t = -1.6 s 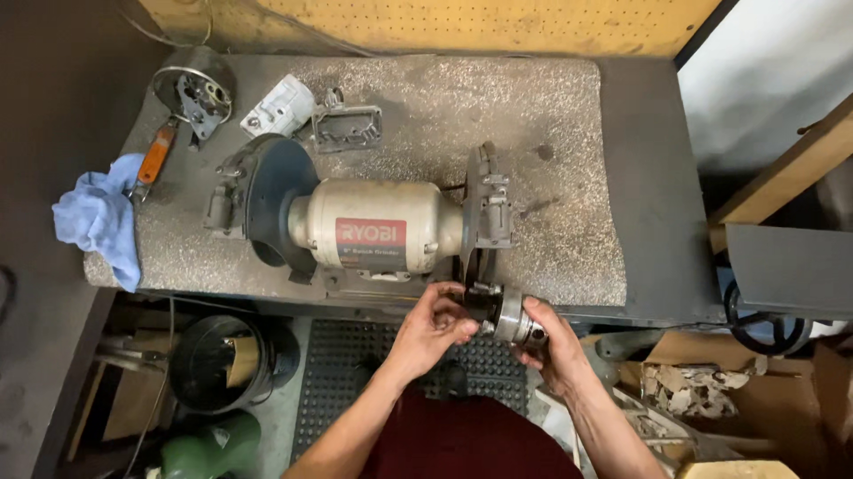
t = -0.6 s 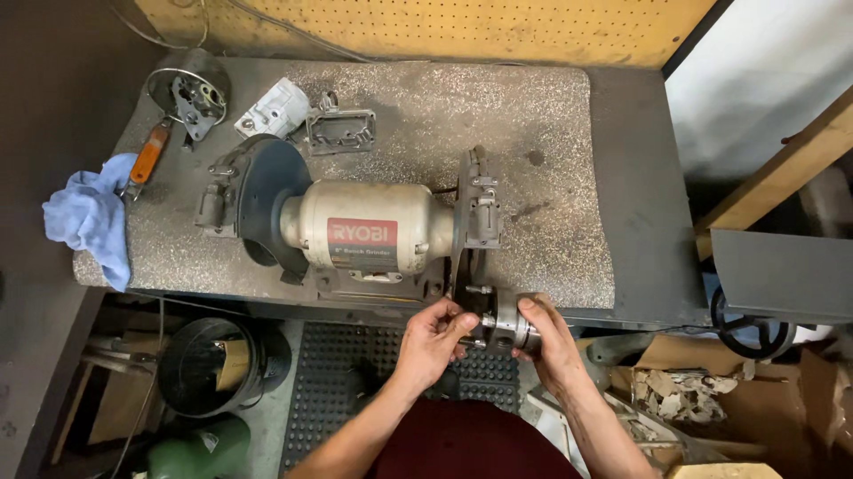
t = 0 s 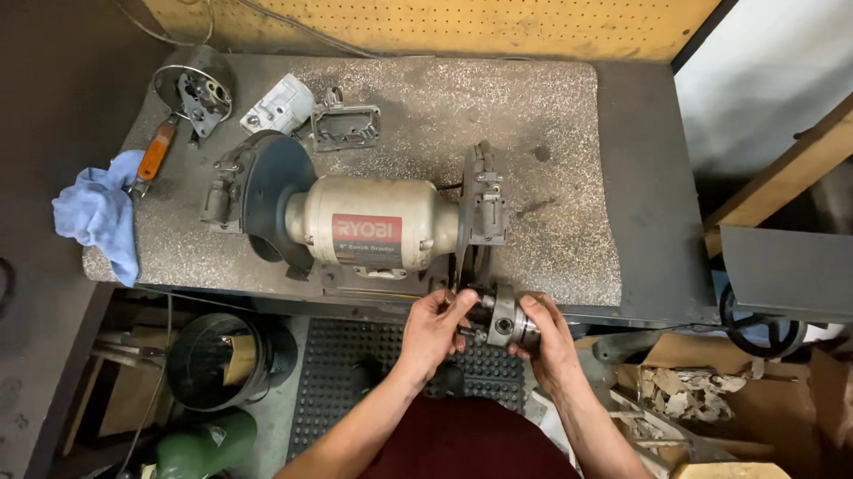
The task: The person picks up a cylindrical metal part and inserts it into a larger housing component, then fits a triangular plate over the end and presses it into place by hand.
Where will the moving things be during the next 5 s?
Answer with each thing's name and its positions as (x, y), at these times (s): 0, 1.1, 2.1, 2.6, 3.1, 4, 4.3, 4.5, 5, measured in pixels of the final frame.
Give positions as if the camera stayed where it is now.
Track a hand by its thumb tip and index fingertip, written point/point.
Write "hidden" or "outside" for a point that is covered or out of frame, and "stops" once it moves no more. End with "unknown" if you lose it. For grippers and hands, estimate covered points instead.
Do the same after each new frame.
cylindrical metal pump head with four studs: (503, 318) (532, 337) (493, 324) (496, 319) (492, 310) (497, 313) (512, 338) (499, 337) (497, 324)
left hand: (471, 291)/(461, 312) (486, 342)/(476, 317) (494, 330)/(494, 309) (498, 321)/(484, 311) (497, 311)/(497, 303) (501, 315)/(498, 311) (511, 348)/(506, 323) (492, 356)/(498, 330) (481, 317)/(498, 323)
right hand: (523, 295)/(515, 298) (560, 319)/(529, 328) (504, 324)/(517, 302) (513, 291)/(525, 290) (511, 280)/(501, 309) (513, 285)/(505, 310) (520, 316)/(524, 324) (498, 338)/(530, 314) (492, 313)/(526, 302)

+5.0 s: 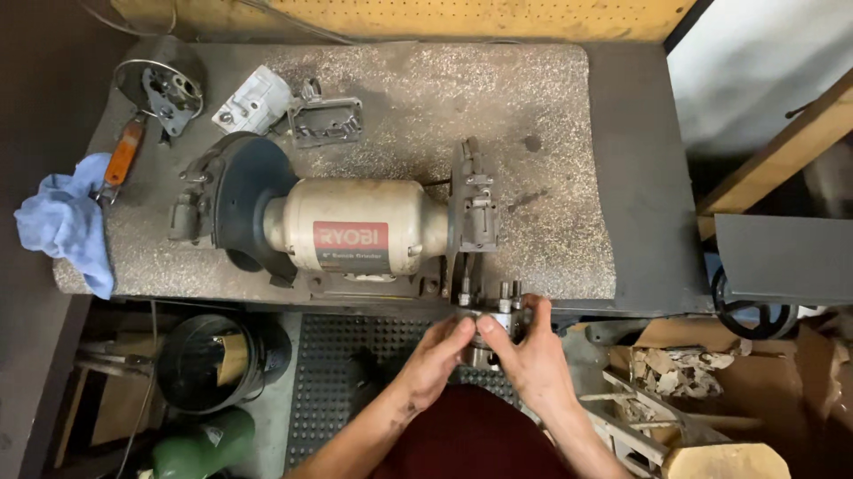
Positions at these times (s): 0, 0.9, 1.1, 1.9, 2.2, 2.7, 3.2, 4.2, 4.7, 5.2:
left hand: (472, 323)/(490, 327) (469, 320)/(486, 319) (470, 320)/(487, 317) (466, 335)/(470, 325) (465, 327)/(472, 314) (447, 344)/(474, 324) (469, 337)/(491, 327) (471, 325)/(491, 328) (483, 313)/(506, 318) (478, 333)/(490, 324)
right hand: (483, 320)/(518, 304) (482, 320)/(514, 308) (482, 320)/(514, 309) (478, 330)/(501, 306) (476, 322)/(503, 301) (453, 347)/(511, 310) (480, 337)/(523, 314) (476, 325)/(538, 302) (498, 316)/(535, 315) (490, 335)/(516, 321)

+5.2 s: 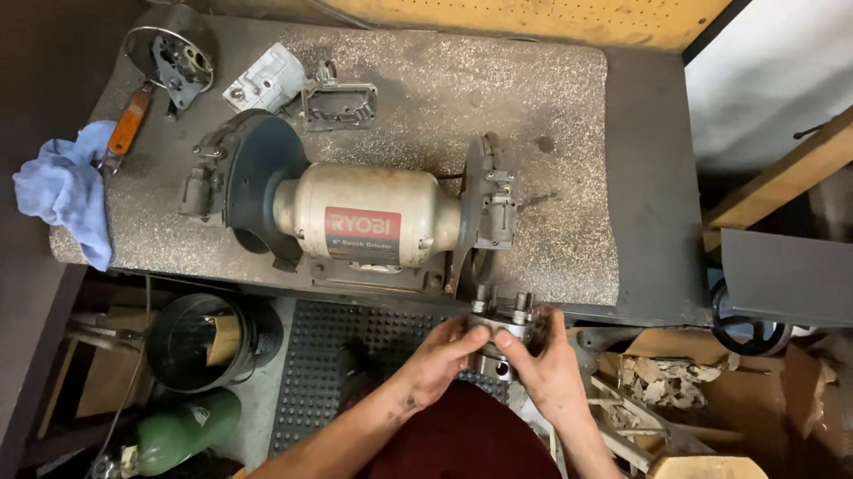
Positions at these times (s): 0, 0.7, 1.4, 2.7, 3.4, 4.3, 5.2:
cylindrical metal pump head with four studs: (498, 338) (494, 332) (494, 339) (493, 331) (479, 326) (484, 329) (491, 324)
left hand: (485, 332)/(496, 323) (460, 311)/(496, 313) (459, 319)/(495, 325) (460, 322)/(495, 318) (461, 313)/(477, 316) (454, 314)/(494, 323) (457, 314)/(508, 316)
right hand: (498, 334)/(522, 322) (473, 344)/(533, 314) (488, 349)/(531, 326) (498, 325)/(514, 312) (497, 312)/(492, 307) (489, 322)/(519, 316) (503, 302)/(525, 301)

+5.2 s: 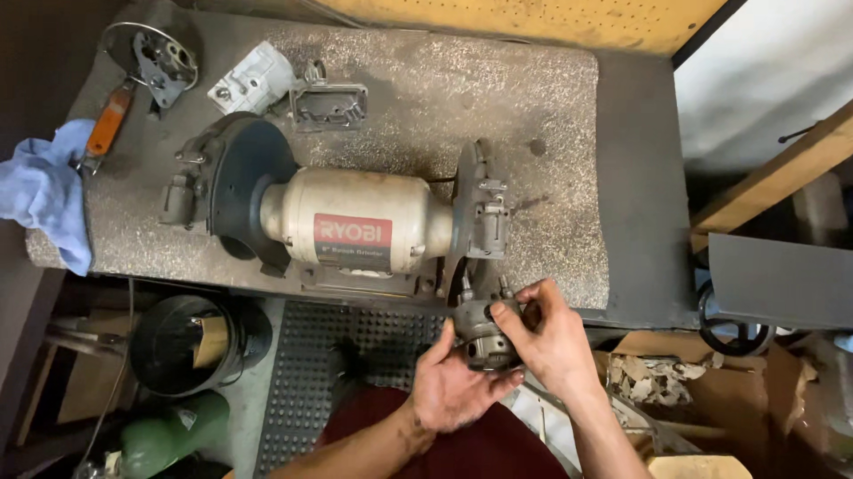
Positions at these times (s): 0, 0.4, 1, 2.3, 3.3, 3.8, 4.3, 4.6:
cylindrical metal pump head with four studs: (485, 330) (495, 369) (493, 367) (493, 331) (509, 346) (497, 344) (491, 319) (490, 315)
left hand: (450, 319)/(502, 322) (461, 330)/(539, 378) (457, 336)/(496, 348) (481, 319)/(503, 341) (492, 339)/(508, 354) (472, 337)/(506, 340) (479, 309)/(498, 313) (486, 315)/(497, 315)
right hand: (498, 309)/(519, 307) (547, 335)/(520, 292) (502, 318)/(507, 307) (523, 275)/(491, 284) (547, 302)/(525, 289) (497, 332)/(516, 297) (489, 301)/(509, 269) (495, 297)/(507, 271)

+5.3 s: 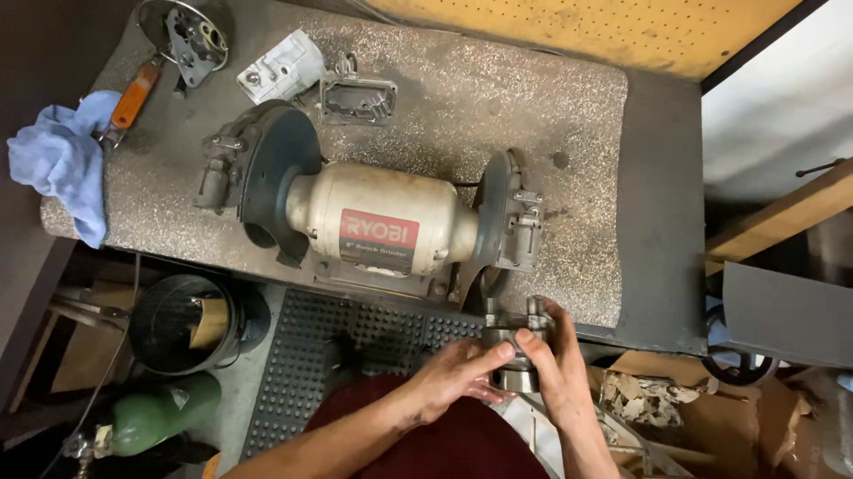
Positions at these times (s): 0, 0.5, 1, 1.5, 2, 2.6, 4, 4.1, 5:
cylindrical metal pump head with four studs: (516, 350) (499, 352) (485, 349) (488, 341) (502, 340) (513, 351) (534, 375) (537, 379) (504, 394)
left hand: (508, 349)/(519, 353) (462, 329)/(496, 337) (453, 311)/(498, 318) (455, 307)/(502, 314) (471, 308)/(511, 313) (497, 333)/(512, 351) (499, 385)/(498, 345) (492, 374)/(493, 353) (465, 370)/(467, 362)
right hand: (522, 333)/(532, 302) (492, 349)/(532, 315) (478, 351)/(517, 304) (483, 343)/(517, 301) (523, 335)/(534, 295) (515, 342)/(541, 315) (578, 350)/(529, 325) (583, 347)/(524, 329) (557, 343)/(493, 318)

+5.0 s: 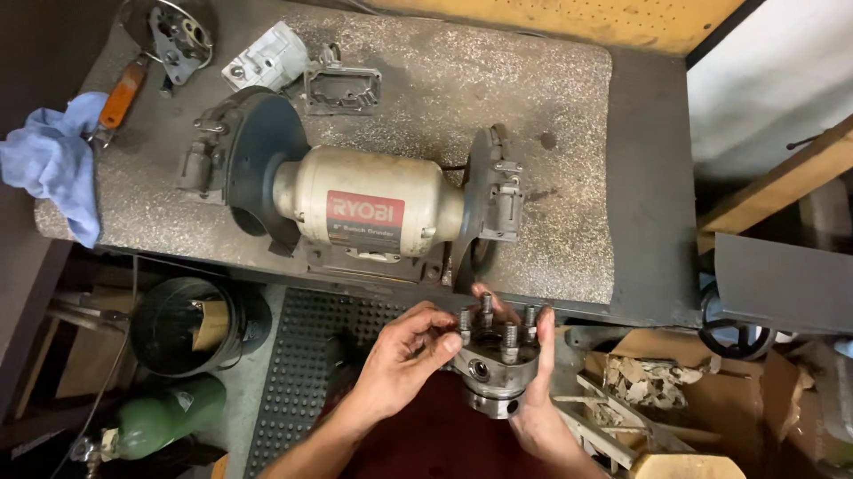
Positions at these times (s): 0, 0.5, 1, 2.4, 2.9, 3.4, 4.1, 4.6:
cylindrical metal pump head with four studs: (497, 363) (497, 342) (483, 333) (477, 319) (479, 306) (475, 302) (499, 320) (476, 314)
left hand: (456, 339)/(458, 333) (476, 379)/(462, 312) (488, 371)/(466, 303) (486, 359)/(463, 293) (497, 334)/(462, 289) (499, 329)/(450, 276) (501, 341)/(483, 308) (488, 340)/(466, 287)
right hand: (548, 312)/(484, 292) (559, 315)/(512, 276) (538, 324)/(515, 283) (507, 329)/(501, 293) (518, 300)/(514, 292) (518, 294)/(509, 296) (540, 325)/(525, 301) (521, 322)/(492, 300)

